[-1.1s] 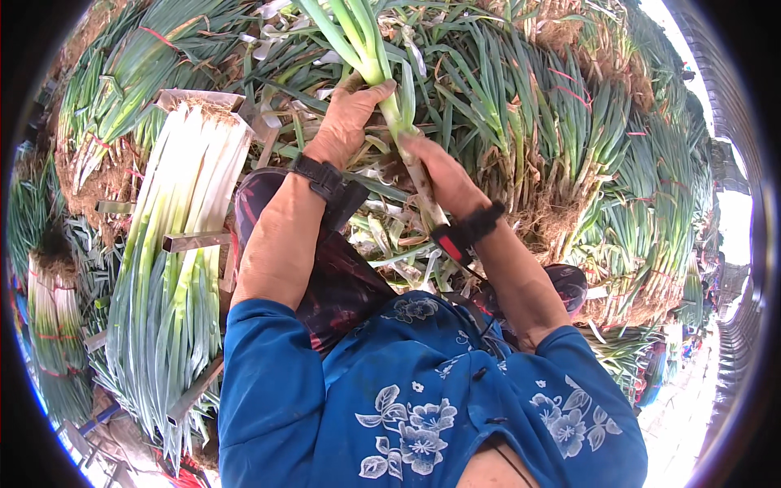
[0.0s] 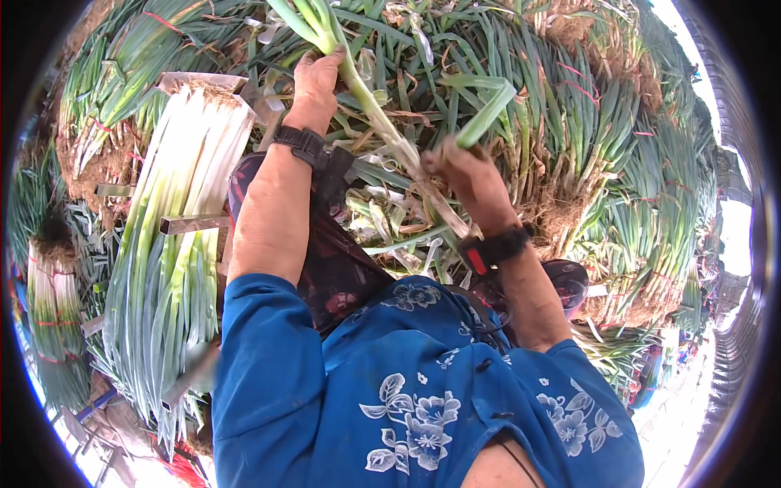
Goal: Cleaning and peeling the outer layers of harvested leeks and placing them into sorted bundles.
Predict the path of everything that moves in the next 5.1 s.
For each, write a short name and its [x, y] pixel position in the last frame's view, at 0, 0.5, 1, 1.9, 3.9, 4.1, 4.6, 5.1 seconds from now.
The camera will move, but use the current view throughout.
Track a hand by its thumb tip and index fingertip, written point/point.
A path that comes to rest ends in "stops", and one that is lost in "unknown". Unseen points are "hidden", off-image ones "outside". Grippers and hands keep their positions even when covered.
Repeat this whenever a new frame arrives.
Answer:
long leek with white stalk: [364, 98] [388, 98] [400, 122] [366, 95] [343, 81] [360, 82] [343, 80] [135, 122]
pale strip of leek skin: hidden hidden hidden [449, 161] [522, 224] [512, 181] hidden hidden
left hand: [345, 42]/[339, 45] [364, 35]/[373, 38] [397, 46]/[395, 53] [285, 35]/[334, 37] [282, 11]/[312, 12] [289, 17]/[316, 20] [301, 29]/[304, 38] [89, 134]/[102, 136]
right hand: [452, 146]/[438, 147] [433, 136]/[424, 132] [410, 122]/[404, 123] [485, 151]/[485, 151] [563, 198]/[561, 200] [536, 159]/[530, 158] [458, 206]/[450, 200] [516, 218]/[517, 223]

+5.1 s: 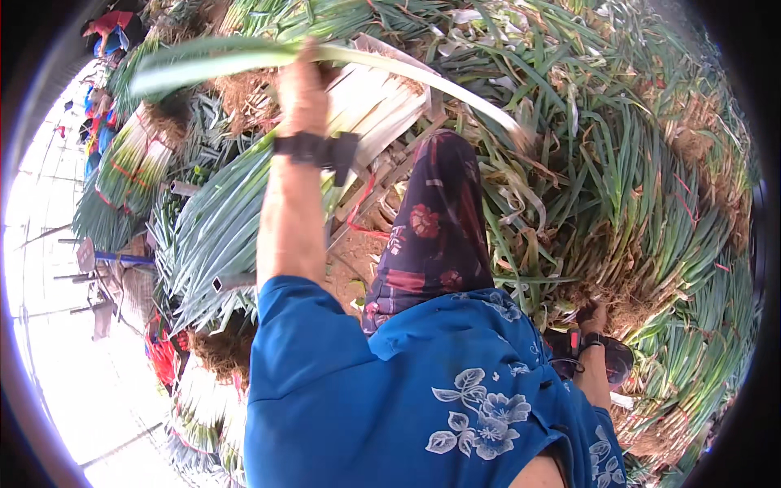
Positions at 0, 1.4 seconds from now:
long leek with white stalk: [348, 56] [307, 142]
left hand: [307, 39]/[312, 49] [294, 179]/[287, 167]
right hand: [588, 287]/[586, 291] [575, 287]/[570, 289]

